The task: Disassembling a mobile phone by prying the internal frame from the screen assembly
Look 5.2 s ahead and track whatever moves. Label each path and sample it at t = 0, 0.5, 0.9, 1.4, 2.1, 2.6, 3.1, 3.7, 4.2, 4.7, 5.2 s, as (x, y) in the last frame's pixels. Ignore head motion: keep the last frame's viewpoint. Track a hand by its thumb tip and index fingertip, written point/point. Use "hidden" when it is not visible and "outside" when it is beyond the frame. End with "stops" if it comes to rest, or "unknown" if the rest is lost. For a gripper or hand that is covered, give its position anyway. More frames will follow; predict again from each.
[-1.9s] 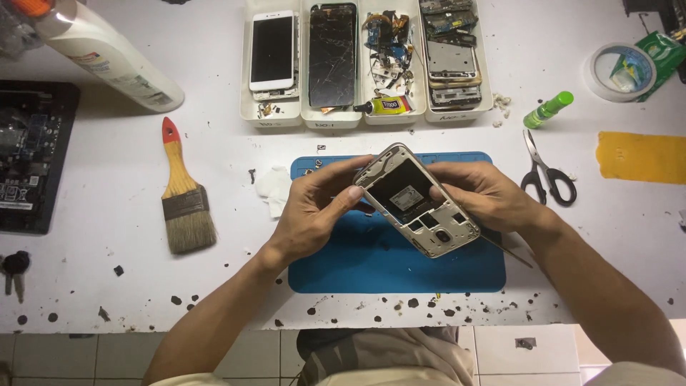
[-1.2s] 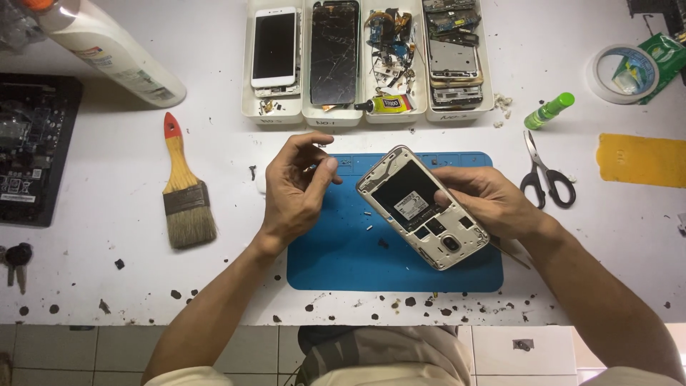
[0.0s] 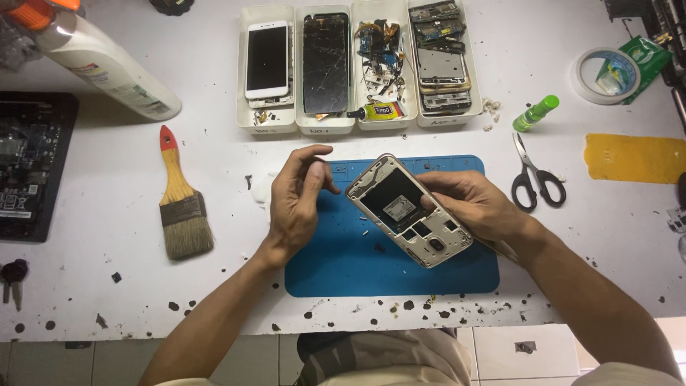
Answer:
partly disassembled silver mobile phone: (408, 211) (382, 205) (370, 212) (371, 217) (373, 220) (368, 211) (371, 212) (370, 207) (366, 195) (358, 202) (344, 198)
left hand: (316, 164)/(332, 150) (376, 219)/(358, 157) (348, 226)/(352, 154) (347, 225)/(353, 152) (350, 223)/(356, 155) (342, 220)/(347, 147) (350, 210)/(348, 149) (351, 199)/(345, 142) (342, 205)/(334, 125) (359, 205)/(329, 126) (348, 199)/(319, 120)
right hand: (423, 201)/(400, 186) (392, 224)/(384, 190) (366, 251)/(363, 179) (367, 251)/(362, 186) (375, 248)/(365, 188) (364, 242)/(360, 177) (377, 240)/(362, 180) (380, 229)/(360, 172) (363, 221)/(354, 161) (371, 225)/(357, 166) (410, 200)/(397, 138)

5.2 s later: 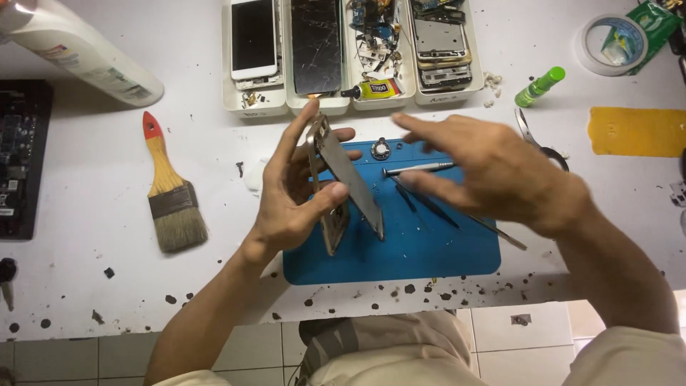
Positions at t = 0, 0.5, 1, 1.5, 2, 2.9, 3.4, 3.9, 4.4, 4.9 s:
partly disassembled silver mobile phone: (341, 184) (334, 189) (332, 217) (340, 230) (340, 229) (341, 229) (346, 227) (350, 231) (354, 233) (358, 241)
thin metal pry tool: (478, 222) (478, 222) (483, 214) (490, 125) (458, 101) (448, 147) (437, 155) (379, 103) (334, 113) (321, 145)
left hand: (346, 186)/(312, 102) (335, 188)/(334, 112) (334, 201)/(359, 145) (343, 209)/(379, 164) (341, 208)/(377, 165) (347, 208)/(376, 165) (354, 212)/(366, 196) (365, 218)/(386, 171) (371, 224)/(390, 178) (382, 240)/(389, 206)
right hand: (410, 184)/(395, 119) (472, 211)/(479, 196) (504, 229)/(484, 212) (496, 141)/(479, 136) (440, 130)/(413, 139) (416, 169)/(400, 166) (389, 177)/(375, 167) (378, 148)/(370, 143) (357, 153)/(355, 150) (351, 170)/(363, 165)

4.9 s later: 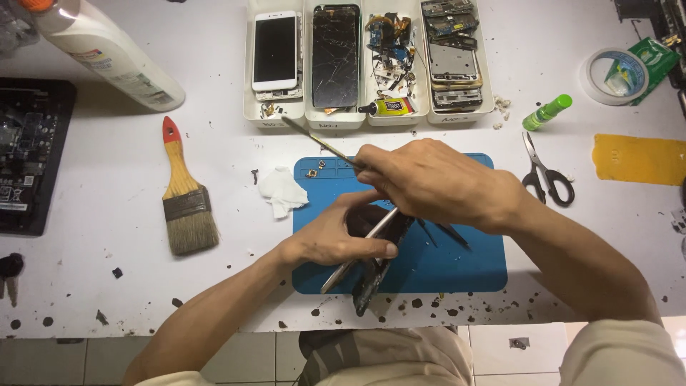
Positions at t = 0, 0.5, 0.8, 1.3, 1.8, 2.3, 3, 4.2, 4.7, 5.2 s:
partly disassembled silver mobile phone: (372, 252) (362, 241) (347, 212) (352, 201) (379, 217) (387, 217) (389, 212) (386, 206) (383, 199) (382, 202)
thin metal pry tool: (343, 157) (462, 108) (464, 175) (463, 202) (455, 173) stops
left hand: (396, 252)/(402, 219) (377, 237)/(397, 182) (343, 193)/(365, 142) (350, 198)/(345, 136) (385, 228)/(372, 160) (377, 230)/(364, 151) (365, 220)/(357, 146) (379, 227)/(353, 150) (379, 233)/(345, 157) (389, 236)/(345, 155)
right hand: (368, 182)/(380, 179) (443, 141)/(431, 139) (470, 199)/(458, 173) (453, 218)/(458, 185) (394, 247)/(391, 190) (416, 220)/(402, 207) (424, 201)/(407, 191) (422, 195)/(404, 181) (433, 190)/(392, 194) (430, 195)/(387, 201)

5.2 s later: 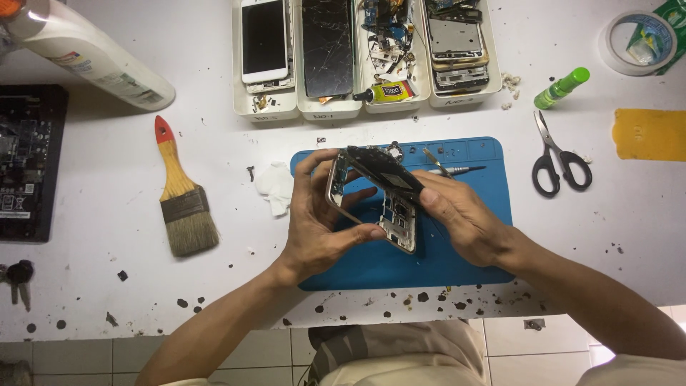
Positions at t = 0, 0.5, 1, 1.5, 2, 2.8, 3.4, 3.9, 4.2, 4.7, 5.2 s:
partly disassembled silver mobile phone: (378, 196) (377, 196) (379, 196) (378, 198) (377, 198) (379, 201) (371, 197) (375, 191) (388, 190) (402, 218) (393, 197)
left hand: (387, 233)/(337, 148) (387, 236)/(340, 143) (386, 237)/(341, 145) (386, 241)/(343, 145) (385, 241)/(349, 148) (383, 244)/(346, 154) (376, 239)/(318, 161) (358, 199)/(353, 166) (379, 218)/(356, 154) (405, 268)/(387, 181) (383, 229)/(374, 164)
right hand: (429, 187)/(385, 195) (424, 191)/(374, 178) (425, 189)/(374, 181) (417, 208)/(388, 171) (422, 213)/(391, 168) (389, 237)/(391, 166) (414, 214)/(413, 138) (421, 190)/(410, 148) (426, 189)/(419, 142) (420, 263)/(412, 164) (417, 238)/(403, 145)

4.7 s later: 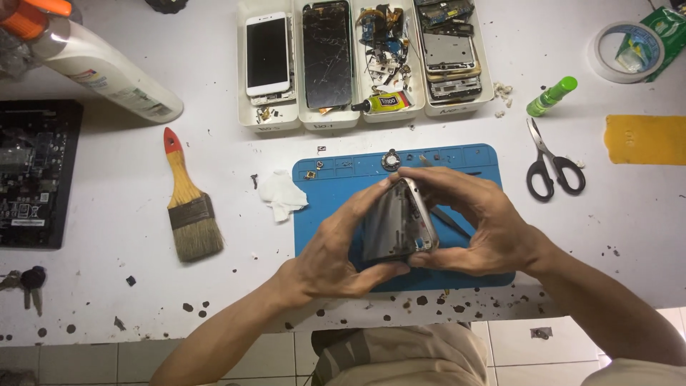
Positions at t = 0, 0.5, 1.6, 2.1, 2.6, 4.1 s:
partly disassembled silver mobile phone: (398, 221) (388, 201) (369, 196) (349, 193) (349, 190) (371, 241)
left hand: (403, 270)/(383, 185) (380, 232)/(370, 170) (341, 198)/(361, 164) (317, 169)/(351, 157) (348, 195)/(358, 165) (353, 252)/(349, 176)
right hand: (416, 264)/(406, 169) (413, 240)/(397, 152) (382, 200)/(380, 137) (372, 184)/(368, 129) (372, 181)/(370, 127) (413, 217)/(419, 224)

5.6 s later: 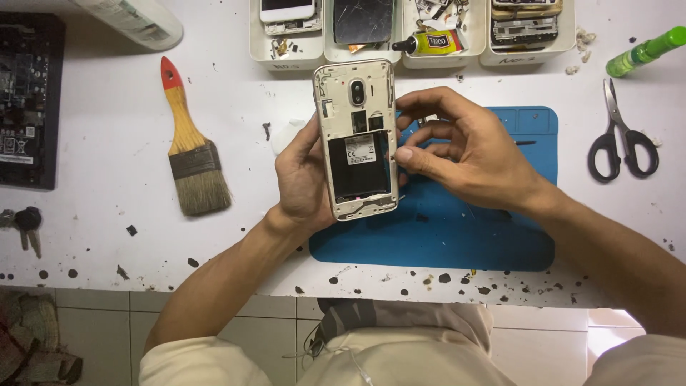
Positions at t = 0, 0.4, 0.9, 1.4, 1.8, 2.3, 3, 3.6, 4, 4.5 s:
partly disassembled silver mobile phone: (357, 139) (351, 135) (350, 138) (351, 142) (357, 144) (367, 144) (386, 128) (382, 127) (380, 124) (371, 130)
left hand: (320, 109)/(386, 105) (311, 108)/(377, 101) (308, 111)/(377, 107) (310, 113)/(380, 111) (314, 118)/(378, 100) (323, 115)/(386, 103) (362, 171)/(358, 99) (372, 187)/(350, 97) (376, 185)/(342, 91) (374, 197)/(350, 81)
right hand: (399, 158)/(397, 107) (416, 190)/(409, 142) (399, 224)/(402, 177) (397, 222)/(403, 171) (395, 232)/(401, 164) (398, 227)/(401, 163) (426, 200)/(421, 164) (427, 195)/(420, 152) (428, 187)/(417, 157) (430, 184)/(418, 151)

